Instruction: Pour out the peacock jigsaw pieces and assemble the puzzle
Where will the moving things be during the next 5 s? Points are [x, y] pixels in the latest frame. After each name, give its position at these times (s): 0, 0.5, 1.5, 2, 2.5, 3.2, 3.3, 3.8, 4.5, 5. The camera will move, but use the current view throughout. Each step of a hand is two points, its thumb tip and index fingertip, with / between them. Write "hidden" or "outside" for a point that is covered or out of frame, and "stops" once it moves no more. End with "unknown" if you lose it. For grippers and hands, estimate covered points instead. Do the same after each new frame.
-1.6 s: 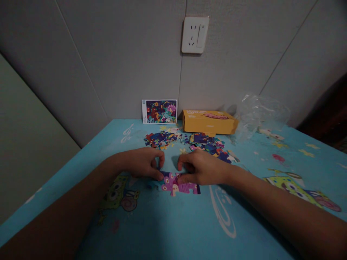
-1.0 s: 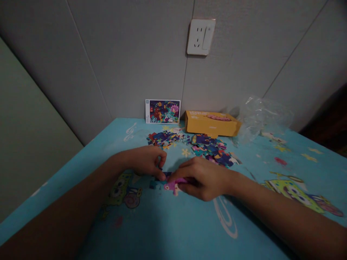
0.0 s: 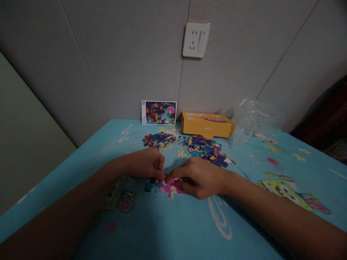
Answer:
purple and white jigsaw piece: hidden [192, 144] [175, 141] [159, 139] hidden hidden hidden hidden hidden hidden
yellow-backed jigsaw piece: hidden hidden hidden hidden hidden hidden hidden hidden [189, 143] [172, 149]
left hand: [162, 179]/[158, 177] [169, 169]/[157, 169] [164, 144]/[166, 144] [155, 142]/[158, 138] [166, 152]/[171, 148] [166, 152]/[172, 149] [165, 153]/[171, 149] [166, 152]/[171, 149] [165, 151]/[173, 140] [169, 151]/[169, 155]
right hand: [181, 188]/[167, 187] [195, 144]/[194, 140] [179, 150]/[181, 130] [193, 146]/[195, 140] [194, 145]/[195, 139] [186, 147]/[187, 141] [186, 146]/[188, 141] [187, 145]/[189, 143] [189, 146]/[189, 137] [179, 148]/[178, 151]

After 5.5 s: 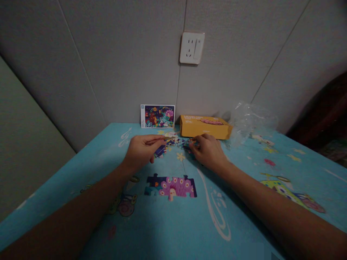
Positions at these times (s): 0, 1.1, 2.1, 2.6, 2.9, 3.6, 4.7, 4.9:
turquoise jigsaw piece: [188, 144] [182, 143] [158, 137] [153, 139] hidden hidden hidden hidden
blue and orange jigsaw piece: hidden hidden [193, 143] [193, 144] [190, 142] [164, 137] [153, 141] hidden
left hand: [163, 141]/[165, 138] [169, 154]/[171, 132] [161, 141]/[157, 133] [155, 138]/[152, 134] [163, 140]/[163, 135] [160, 139]/[161, 144] [177, 159]/[173, 173] [171, 151]/[175, 150]
right hand: [191, 144]/[193, 141] [183, 148]/[183, 139] [192, 147]/[194, 134] [193, 149]/[194, 136] [188, 144]/[190, 129] [182, 147]/[180, 136] [181, 146]/[180, 151] [181, 150]/[179, 150]

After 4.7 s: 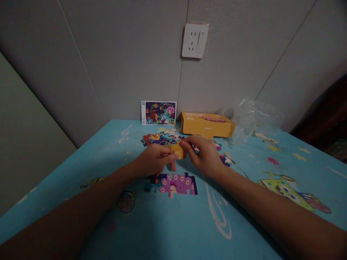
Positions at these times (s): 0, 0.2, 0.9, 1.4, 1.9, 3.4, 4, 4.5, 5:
yellow-backed jigsaw piece: [177, 151] [177, 145] [153, 135] hidden hidden hidden hidden hidden hidden
purple jigsaw piece with orange patch: hidden hidden hidden hidden [198, 139] [174, 145] [173, 142] [155, 138] hidden
left hand: [177, 156]/[173, 170] [172, 148]/[176, 147] [150, 137]/[155, 129] [149, 138]/[154, 133] [149, 139]/[157, 134] [171, 151]/[170, 145] [170, 145]/[169, 141] [155, 139]/[150, 137] [170, 152]/[175, 144]
right hand: [182, 143]/[181, 148] [182, 147]/[180, 147] [204, 139]/[201, 135] [195, 142]/[197, 138] [196, 141]/[198, 138] [181, 149]/[178, 135] [183, 149]/[182, 133] [191, 154]/[197, 145] [191, 142]/[187, 138]

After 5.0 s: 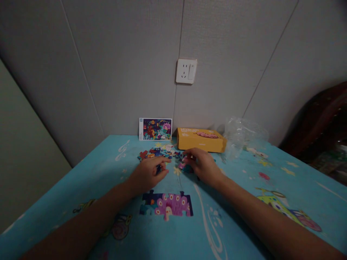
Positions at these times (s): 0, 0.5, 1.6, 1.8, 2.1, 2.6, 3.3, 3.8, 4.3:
pink and teal peacock body jigsaw piece: [184, 165] [174, 169] [170, 165] [170, 171] [171, 169] [169, 168] [168, 225] [167, 233] [166, 234]
left hand: [166, 170]/[171, 162] [172, 170]/[169, 176] [167, 159]/[162, 170] [168, 164]/[163, 174] [169, 167]/[170, 167] [165, 162]/[169, 160] [166, 221]/[163, 209] [167, 221]/[161, 215] [166, 224]/[160, 215]
right hand: [186, 159]/[183, 155] [179, 165]/[177, 156] [172, 174]/[182, 183] [177, 164]/[179, 168] [178, 164]/[179, 170] [175, 170]/[179, 176] [176, 216]/[187, 221] [175, 224]/[188, 221] [173, 228]/[187, 221]

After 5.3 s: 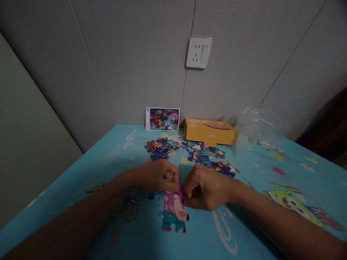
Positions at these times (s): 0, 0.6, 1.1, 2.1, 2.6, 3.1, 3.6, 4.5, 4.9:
blue jigsaw piece: hidden [197, 154] [195, 153] [160, 139] hidden hidden hidden hidden hidden
blue jigsaw piece with peach flower: hidden hidden hidden hidden [193, 159] [186, 159] [168, 138] [160, 143] hidden
left hand: [177, 191]/[173, 190] [178, 184]/[167, 183] [178, 180]/[171, 179] [161, 142]/[157, 152] [174, 154]/[171, 157] [180, 164]/[181, 164] [166, 141]/[163, 142] [160, 143]/[158, 142] [161, 144]/[159, 144]
right hand: [189, 203]/[197, 206] [196, 159]/[199, 151] [195, 151]/[200, 152] [191, 160]/[191, 149] [191, 156]/[186, 147] [189, 152]/[181, 152] [205, 136]/[201, 141] [201, 149]/[202, 145] [198, 144]/[202, 141]

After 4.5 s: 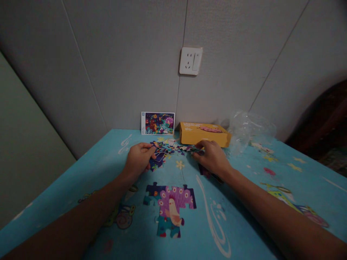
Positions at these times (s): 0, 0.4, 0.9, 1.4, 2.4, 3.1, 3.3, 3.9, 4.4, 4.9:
teal jigsaw piece with white spots: [195, 150] [192, 148] [182, 148] [175, 153] [153, 149] hidden hidden hidden hidden hidden
teal, white and lilac jigsaw piece: hidden hidden hidden hidden hidden [164, 149] [164, 150] [158, 143] [149, 147] [152, 149]
teal and white jigsaw piece: hidden hidden hidden hidden hidden hidden hidden hidden [184, 154] [171, 156]
left hand: [155, 147]/[153, 147] [157, 149]/[154, 148] [157, 148]/[157, 151] [165, 147]/[164, 157] [153, 145]/[153, 154] [164, 147]/[162, 159] [165, 149]/[164, 160] [158, 145]/[158, 151] [153, 146]/[151, 143] [176, 161]/[169, 168]
right hand: [196, 152]/[196, 148] [192, 148]/[196, 144] [187, 158]/[185, 159] [186, 160]/[179, 160] [191, 157]/[191, 156] [184, 156]/[184, 153] [184, 157]/[186, 152] [184, 158]/[185, 152] [184, 156]/[187, 152] [178, 166]/[178, 161]

